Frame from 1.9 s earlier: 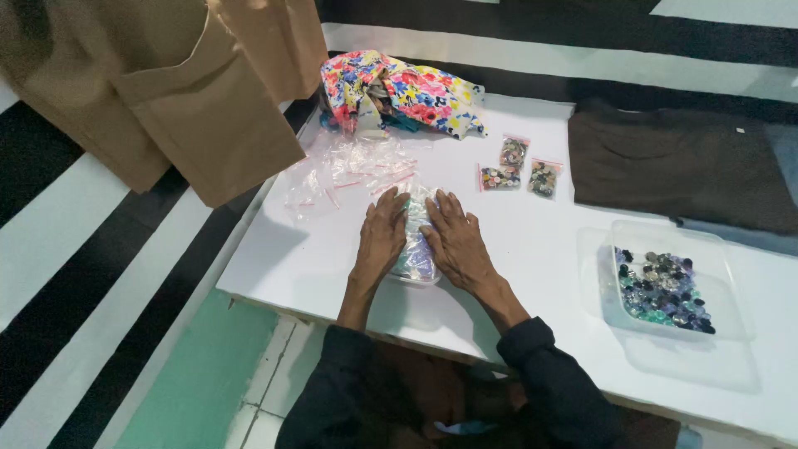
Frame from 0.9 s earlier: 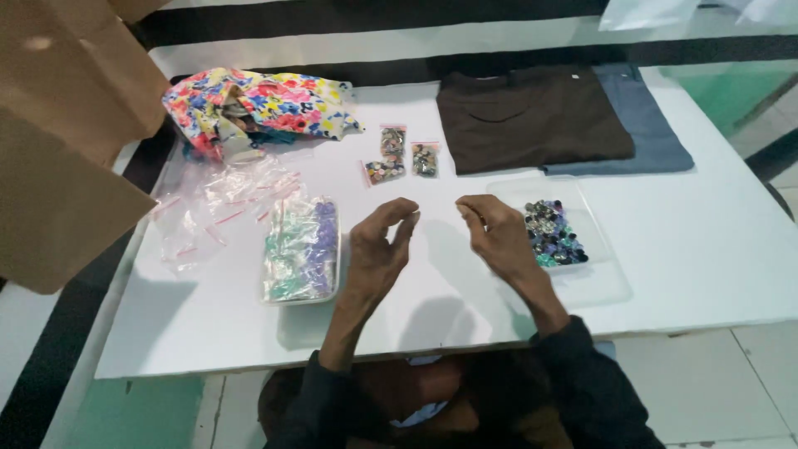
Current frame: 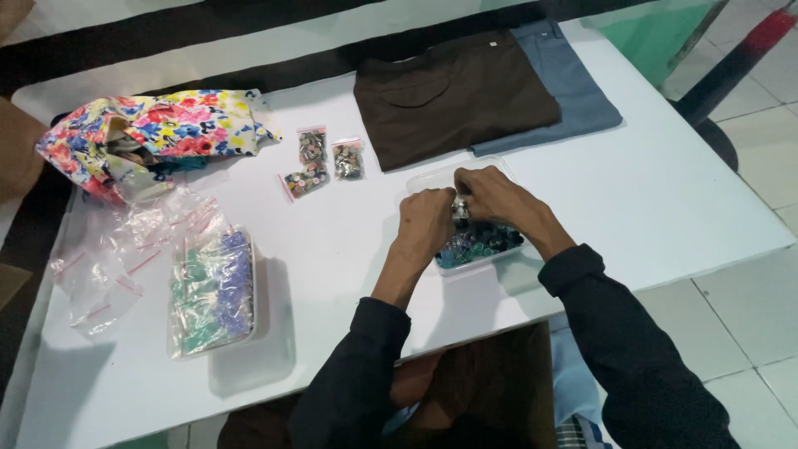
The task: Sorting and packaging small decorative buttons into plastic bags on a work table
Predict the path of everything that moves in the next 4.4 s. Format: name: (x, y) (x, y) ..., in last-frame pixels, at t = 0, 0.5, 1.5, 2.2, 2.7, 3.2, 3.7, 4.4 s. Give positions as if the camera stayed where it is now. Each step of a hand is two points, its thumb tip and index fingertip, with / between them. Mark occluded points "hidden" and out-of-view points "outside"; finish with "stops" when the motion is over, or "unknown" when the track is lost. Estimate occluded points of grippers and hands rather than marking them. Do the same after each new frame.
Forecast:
left hand: (442, 212)/(450, 203) (444, 217)/(449, 217) (441, 214)/(445, 219) (442, 215)/(448, 208) (431, 208)/(445, 206) (434, 213)/(445, 211) (435, 222)/(447, 221) (437, 212)/(444, 214)
right hand: (464, 198)/(464, 191) (494, 227)/(491, 221) (475, 204)/(470, 201) (484, 219)/(480, 219) (462, 223)/(461, 222) (470, 206)/(463, 199) (458, 200)/(453, 199) (470, 213)/(456, 208)

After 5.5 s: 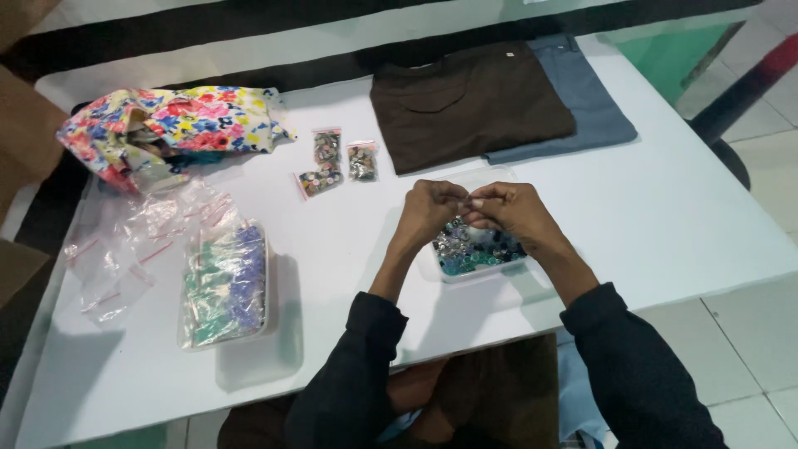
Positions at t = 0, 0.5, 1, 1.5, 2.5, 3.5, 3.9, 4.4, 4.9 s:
left hand: (463, 204)/(467, 191) (363, 226)/(364, 213) (347, 259)/(348, 246) (353, 263)/(349, 246) (458, 239)/(459, 235) (458, 232)/(469, 225) (469, 220)/(468, 197) stops
right hand: (473, 202)/(470, 196) (367, 221)/(362, 209) (359, 252)/(355, 242) (362, 255)/(357, 236) (488, 236)/(490, 229) (493, 229)/(491, 228) (474, 209)/(468, 203) (475, 207)/(468, 212) (484, 205)/(477, 203)

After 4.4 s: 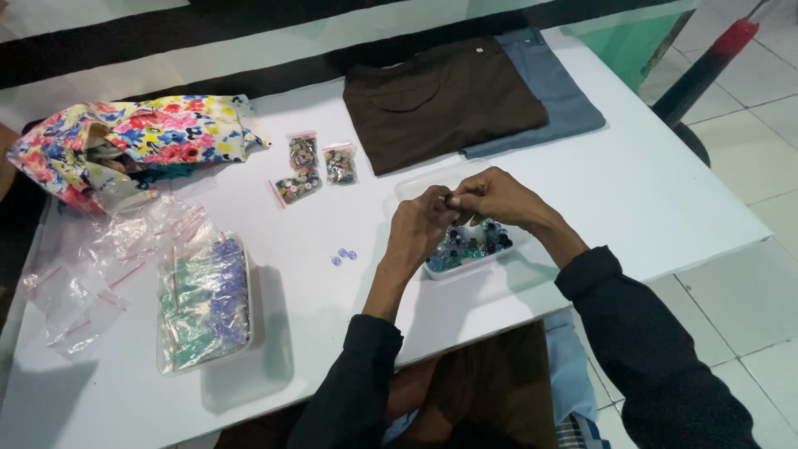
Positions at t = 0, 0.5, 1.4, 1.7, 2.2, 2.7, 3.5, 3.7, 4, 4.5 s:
left hand: (453, 215)/(450, 196) (450, 212)/(450, 192) (443, 216)/(448, 204) (442, 218)/(449, 203) (443, 219)/(450, 208) (445, 220)/(457, 214) (445, 221)/(453, 216) (449, 225)/(448, 221) (444, 231)/(452, 226) (439, 232)/(450, 216)
right hand: (456, 204)/(450, 209) (465, 201)/(458, 200) (472, 224)/(453, 206) (476, 210)/(471, 203) (469, 209)/(461, 203) (477, 207)/(472, 208) (469, 207)/(461, 208) (468, 203)/(461, 205) (462, 208)/(457, 205) (462, 217)/(460, 211)

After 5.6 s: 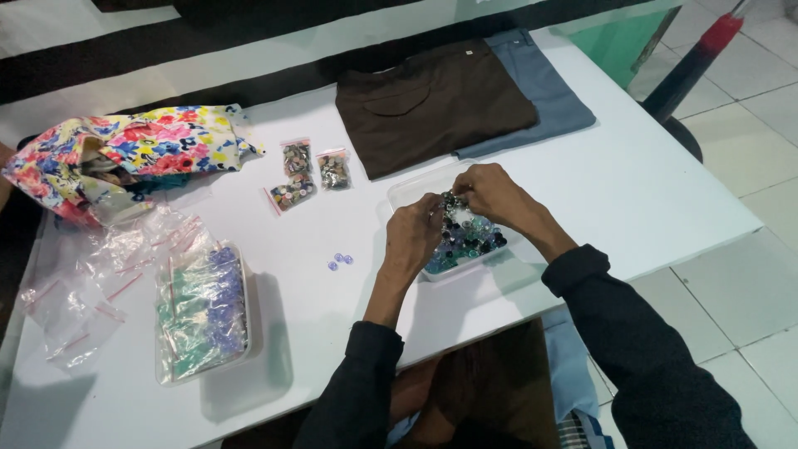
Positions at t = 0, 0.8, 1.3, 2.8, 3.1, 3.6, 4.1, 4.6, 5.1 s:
left hand: (436, 214)/(441, 201) (435, 214)/(440, 202) (437, 214)/(437, 205) (437, 212)/(443, 199) (442, 214)/(445, 203) (442, 223)/(445, 213) (441, 221)/(447, 211) (446, 227)/(452, 218) (444, 229)/(450, 221)
right hand: (466, 191)/(455, 192) (453, 210)/(456, 202) (445, 198)/(447, 199) (445, 194)/(444, 198) (448, 188)/(446, 190) (472, 203)/(473, 208) (454, 195)/(451, 192) (456, 179)/(453, 173) (458, 199)/(454, 194)

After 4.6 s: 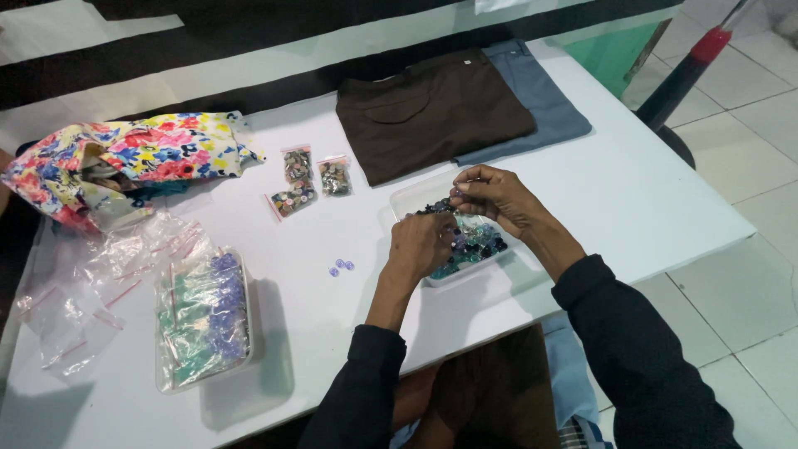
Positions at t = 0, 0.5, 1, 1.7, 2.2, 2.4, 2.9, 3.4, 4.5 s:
left hand: (447, 234)/(453, 225) (445, 236)/(452, 228) (446, 240)/(448, 229) (436, 219)/(442, 205) (443, 218)/(448, 204) (446, 217)/(449, 202) (448, 221)/(454, 207) (443, 218)/(447, 207) (340, 293)/(338, 282)
right hand: (458, 186)/(455, 181) (460, 206)/(455, 202) (471, 226)/(472, 227) (458, 204)/(453, 201) (453, 205)/(446, 204) (459, 188)/(450, 200) (462, 195)/(448, 201) (450, 212)/(444, 201) (350, 288)/(343, 274)

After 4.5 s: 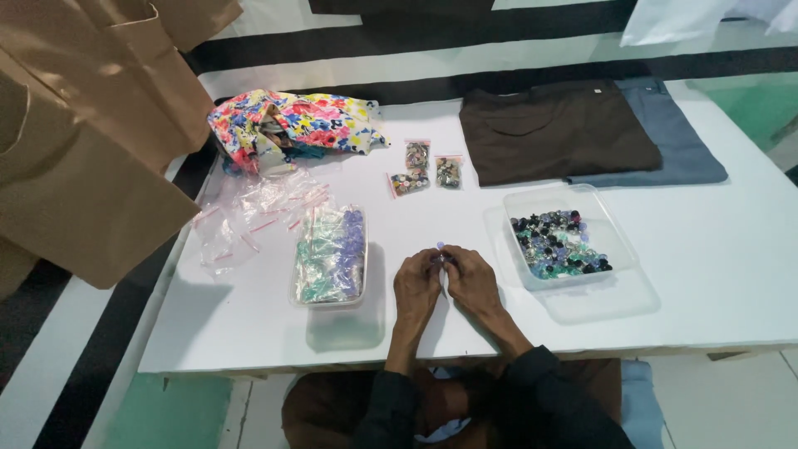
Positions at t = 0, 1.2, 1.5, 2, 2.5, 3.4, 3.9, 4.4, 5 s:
left hand: (437, 266)/(439, 255) (435, 266)/(431, 249) (435, 266)/(431, 248) (436, 263)/(432, 245) (435, 263)/(433, 245) (444, 256)/(441, 239) (529, 249)/(537, 251) (536, 246)/(539, 246) (526, 238)/(536, 225)
right hand: (445, 265)/(443, 250) (447, 264)/(449, 244) (447, 264)/(452, 238) (445, 265)/(451, 237) (445, 263)/(447, 236) (458, 263)/(459, 235) (561, 245)/(550, 244) (575, 224)/(569, 223) (557, 233)/(557, 229)

